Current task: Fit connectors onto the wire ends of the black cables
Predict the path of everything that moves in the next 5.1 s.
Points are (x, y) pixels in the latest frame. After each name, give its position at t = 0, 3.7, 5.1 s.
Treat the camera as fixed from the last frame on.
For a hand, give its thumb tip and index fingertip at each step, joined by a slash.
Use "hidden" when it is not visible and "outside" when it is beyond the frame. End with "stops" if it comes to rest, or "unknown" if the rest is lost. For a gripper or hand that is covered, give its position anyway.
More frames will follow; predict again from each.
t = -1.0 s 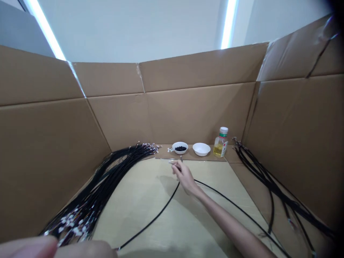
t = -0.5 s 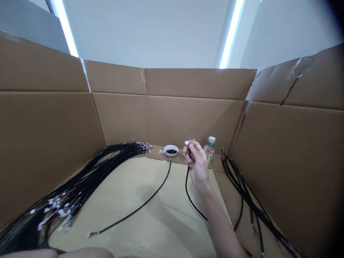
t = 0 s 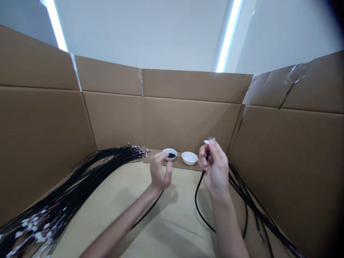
black cable with white connector: (200, 214) (201, 192) (201, 192)

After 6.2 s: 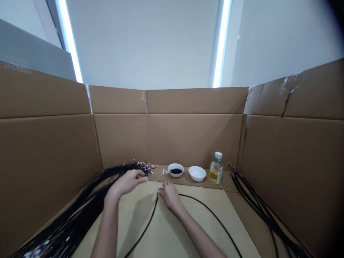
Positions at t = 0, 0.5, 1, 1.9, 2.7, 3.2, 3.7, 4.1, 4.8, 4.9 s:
black cable with white connector: (211, 212) (183, 204) (191, 211) (184, 171) (192, 224) (193, 226) (184, 230) (187, 225) (186, 234) (187, 231)
black cable with white connector: (145, 229) (156, 204) (158, 204) (166, 189) (166, 196) (183, 167) (157, 194) (146, 201) stops
left hand: (151, 175)/(147, 179) (163, 187)/(160, 186) (173, 170)/(170, 172) (173, 162)/(172, 154) (184, 173)/(173, 150) (181, 170)/(168, 161) (171, 163)/(170, 162) (173, 167)/(173, 170) (176, 174)/(179, 171) (175, 174)/(178, 169)
right hand: (157, 185)/(160, 184) (178, 153)/(172, 157) (192, 155)/(188, 159) (180, 165)/(176, 171) (185, 159)/(189, 161) (185, 159)/(184, 165) (180, 162)/(180, 171) (177, 166)/(178, 172) (180, 162)/(181, 170) (179, 163)/(181, 170)

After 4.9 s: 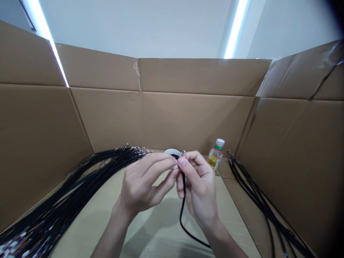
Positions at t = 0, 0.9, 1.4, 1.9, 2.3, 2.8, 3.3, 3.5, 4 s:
black cable with white connector: (183, 228) (181, 215) (173, 231) (171, 233) (175, 236) (173, 233) (170, 241) (171, 236) (174, 221)
left hand: (173, 169)/(177, 165) (165, 157)/(170, 166) (164, 172)/(159, 187) (165, 179)/(166, 192) (169, 167)/(170, 183) (164, 173)/(160, 185) (163, 167)/(160, 176) (164, 163)/(162, 171) (164, 166)/(167, 174)
right hand: (179, 157)/(181, 164) (173, 165)/(173, 166) (164, 177)/(164, 182) (163, 185)/(163, 187) (173, 168)/(170, 171) (162, 182)/(163, 188) (165, 169)/(165, 176) (166, 162)/(169, 171) (164, 173)/(173, 178)

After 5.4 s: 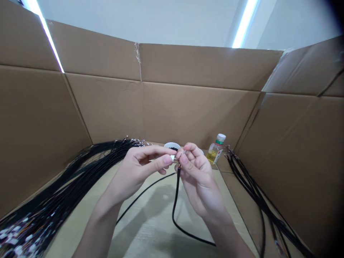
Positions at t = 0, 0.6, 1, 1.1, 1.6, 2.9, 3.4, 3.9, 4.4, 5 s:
black cable with white connector: (176, 224) (176, 231) (175, 220) (175, 216) (169, 222) (170, 158) (185, 214) (187, 204) (191, 206) (181, 161)
left hand: (175, 159)/(179, 156) (175, 158)/(176, 159) (170, 152)/(172, 153) (167, 152)/(170, 152) (161, 149)/(162, 150) (163, 159)/(167, 159) (169, 154)/(173, 155) (169, 151)/(175, 151) (175, 152)/(177, 148) (175, 161)/(177, 160)
right hand: (181, 154)/(186, 150) (182, 151)/(186, 151) (180, 152)/(184, 147) (179, 153)/(183, 147) (160, 164)/(160, 168) (170, 160)/(168, 159) (178, 149)/(175, 156) (175, 152)/(174, 153) (180, 154)/(179, 158) (185, 161)/(183, 162)

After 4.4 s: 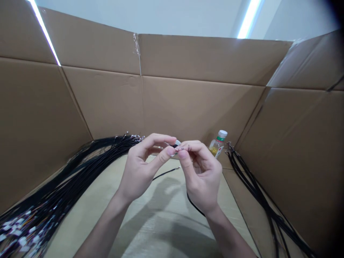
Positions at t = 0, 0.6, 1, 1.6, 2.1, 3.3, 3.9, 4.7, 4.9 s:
black cable with white connector: (191, 202) (182, 157) (182, 155) (190, 216) (225, 213) (186, 210) (175, 161) (178, 162) (179, 165)
left hand: (176, 148)/(177, 143) (175, 157)/(177, 156) (177, 158)/(179, 160) unknown
right hand: (181, 150)/(180, 154) (186, 157)/(183, 158) (188, 155)/(186, 156) (193, 146)/(191, 149) (187, 162)/(180, 165) (180, 153)/(179, 160) (181, 159)/(178, 163) (186, 160)/(183, 165) (187, 162)/(184, 167)

